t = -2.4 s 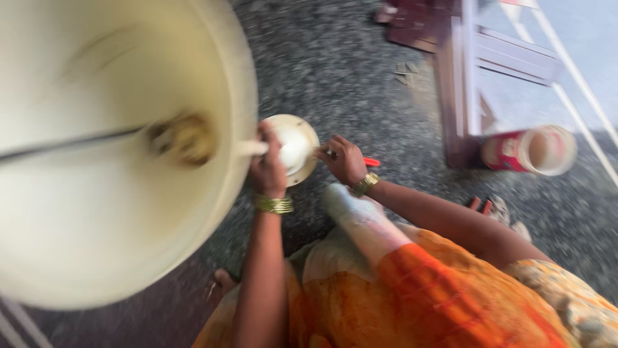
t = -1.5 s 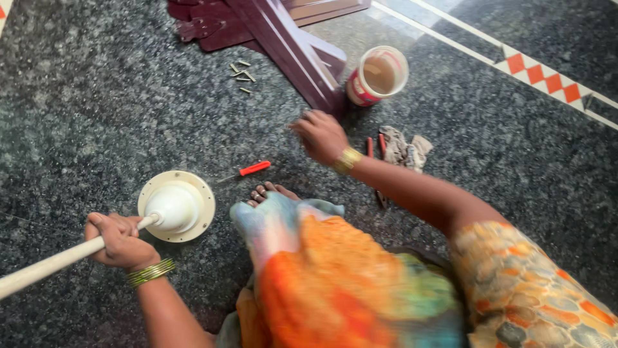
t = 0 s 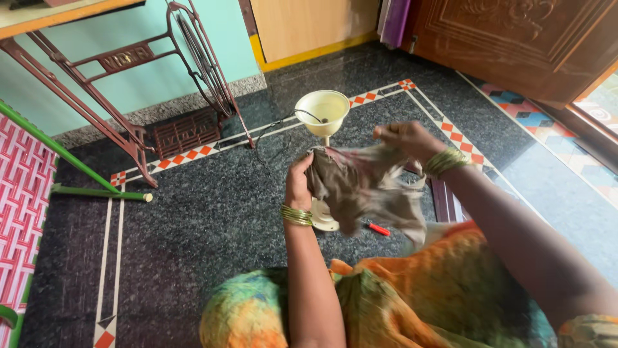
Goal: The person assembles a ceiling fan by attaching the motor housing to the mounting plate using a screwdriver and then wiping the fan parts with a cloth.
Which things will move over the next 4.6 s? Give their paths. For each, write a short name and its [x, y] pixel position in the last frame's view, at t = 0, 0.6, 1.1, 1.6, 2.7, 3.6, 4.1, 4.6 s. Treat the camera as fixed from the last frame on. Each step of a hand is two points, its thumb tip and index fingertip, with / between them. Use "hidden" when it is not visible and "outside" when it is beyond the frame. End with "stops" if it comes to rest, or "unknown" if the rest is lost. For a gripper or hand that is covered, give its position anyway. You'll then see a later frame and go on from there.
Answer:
cream fan downrod with canopy cups and mounting plate: [324, 141] [324, 141] [314, 135] [335, 161] [334, 179] [329, 188] [319, 172] [318, 172]
grey-brown wiping cloth: [365, 186] [356, 176] [416, 146] [394, 133] [401, 144] [387, 146] [364, 166] [367, 175]
left hand: [312, 156]/[323, 156] [308, 149]/[314, 143] [339, 133]/[318, 103] [366, 174]/[337, 136] [374, 187]/[349, 139] [353, 199]/[344, 153] [348, 177]/[336, 142] [350, 174]/[333, 139]
right hand: [378, 133]/[377, 142] [367, 152]/[361, 152] [415, 108]/[416, 104] [392, 102]/[389, 99] [330, 148]/[322, 145] [325, 164]/[313, 166] [342, 132]/[345, 124] [320, 130]/[313, 128]

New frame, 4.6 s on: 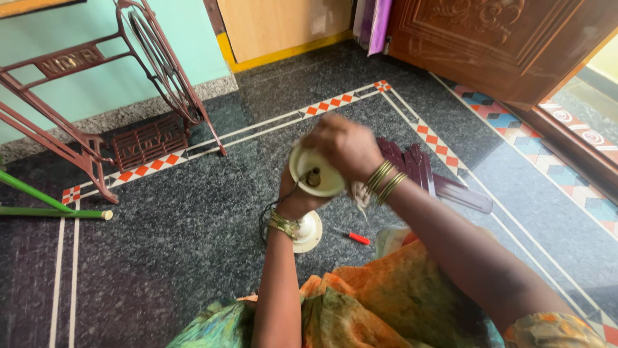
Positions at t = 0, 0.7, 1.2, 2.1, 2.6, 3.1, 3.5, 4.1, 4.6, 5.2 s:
cream fan downrod with canopy cups and mounting plate: [314, 184] [317, 174] [312, 181] [313, 166] [310, 164] [320, 172] [329, 183] [326, 197] [326, 192] [321, 190]
grey-brown wiping cloth: [359, 191] [352, 131] [326, 155] [340, 209] [348, 194] [369, 151] [393, 134] [354, 156] [339, 149] [345, 157]
left hand: [340, 190]/[324, 153] [344, 176]/[317, 146] [342, 194]/[317, 146] [331, 170]/[307, 149] [334, 168]/[310, 143] [338, 185]/[329, 162] [340, 202]/[330, 163] [347, 211]/[338, 173] [361, 181]/[314, 167] [344, 207]/[327, 155]
right hand: [311, 144]/[304, 141] [344, 134]/[341, 123] [330, 161]/[322, 157] [323, 175]/[314, 172] [345, 147]/[341, 156] [382, 119]/[379, 130] [414, 102]/[410, 90] [332, 193]/[325, 187] [326, 173]/[318, 162] [331, 219]/[335, 197]

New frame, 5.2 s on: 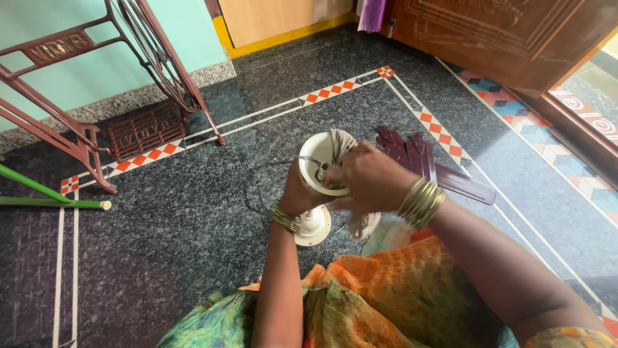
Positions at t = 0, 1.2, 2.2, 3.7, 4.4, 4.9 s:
cream fan downrod with canopy cups and mounting plate: [319, 180] [296, 187] [310, 193] [315, 193] [312, 196] [305, 190]
grey-brown wiping cloth: [344, 147] [364, 145] [336, 169] [338, 157] [350, 169] [341, 162]
left hand: [342, 197]/[325, 144] [298, 172]/[285, 156] [300, 172]/[307, 163] [320, 183]/[316, 168] [315, 184]/[314, 172] [297, 168]/[318, 161]
right hand: [329, 210]/[333, 187] [374, 114]/[377, 109] [338, 190]/[331, 174] [330, 218]/[326, 176] [339, 226]/[330, 205] [305, 219]/[287, 166]

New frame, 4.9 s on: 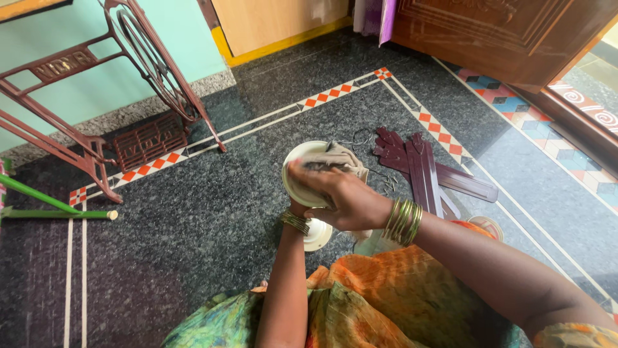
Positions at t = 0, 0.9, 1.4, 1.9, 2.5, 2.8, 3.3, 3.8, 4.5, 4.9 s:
cream fan downrod with canopy cups and mounting plate: [307, 191] [316, 183] [319, 179] [320, 173] [322, 166] [316, 160] [313, 158] [315, 163] [321, 171] [322, 176]
grey-brown wiping cloth: [342, 161] [374, 164] [385, 173] [380, 186] [377, 202] [370, 171] [345, 173] [340, 186] [349, 182] [354, 180]
left hand: [299, 170]/[320, 163] [315, 173]/[310, 158] [319, 169]/[314, 157] [309, 164]/[318, 160] [316, 174]/[316, 148] [324, 169]/[308, 136] [293, 164]/[299, 131] [302, 149]/[298, 124] [302, 156]/[307, 138] [300, 156]/[304, 135]
right hand: [307, 217]/[289, 166] [379, 127]/[379, 124] [382, 140]/[385, 113] [378, 165]/[372, 160] [380, 177]/[390, 174] [378, 135]/[375, 147] [362, 138]/[349, 139] [351, 148]/[347, 145] [338, 130]/[337, 135] [335, 139]/[337, 140]

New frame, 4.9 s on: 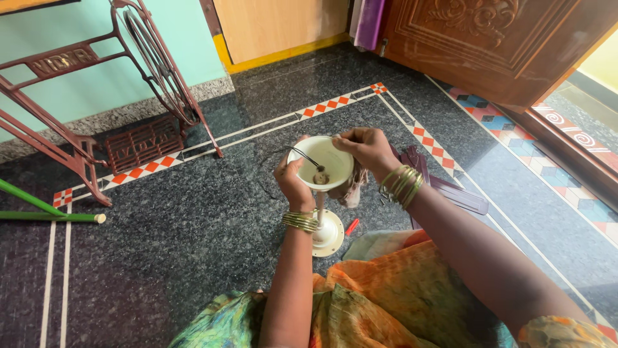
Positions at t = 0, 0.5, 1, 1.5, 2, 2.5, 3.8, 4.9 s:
cream fan downrod with canopy cups and mounting plate: [322, 179] [319, 179] [317, 172] [323, 179] [319, 170] [311, 176] [294, 170] [313, 177]
grey-brown wiping cloth: [353, 184] [340, 207] [337, 199] [349, 187] [326, 207] [334, 191] [315, 196] [331, 202]
left hand: [300, 159]/[304, 139] [295, 163]/[295, 141] [293, 158]/[290, 136] [297, 153]/[304, 134] [309, 153]/[294, 131] [329, 182]/[317, 159] [318, 167]/[296, 152] [333, 187]/[303, 143]
right hand: [335, 142]/[337, 143] [347, 163]/[343, 165] [346, 159]/[343, 159] [348, 136]/[339, 140] [340, 167]/[341, 149] [327, 143]/[319, 143] [319, 170]/[321, 155] [334, 157]/[333, 140]

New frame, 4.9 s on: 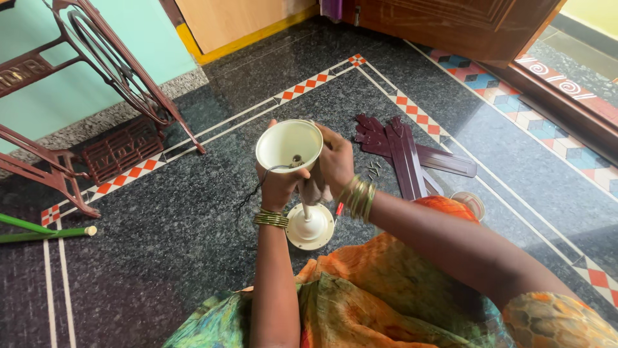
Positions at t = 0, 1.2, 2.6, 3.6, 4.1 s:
cream fan downrod with canopy cups and mounting plate: [292, 162] [268, 158] [276, 155] [270, 152] [266, 154]
grey-brown wiping cloth: [314, 187] [296, 190] [312, 190] [299, 182] [289, 188]
left hand: [311, 172]/[279, 128] [290, 152]/[279, 144] [305, 153]/[290, 141] [297, 148]/[260, 130] [288, 150]/[274, 139]
right hand: [313, 140]/[311, 123] [298, 159]/[295, 150] [306, 138]/[305, 133] [299, 147]/[300, 145] [291, 159]/[296, 153]

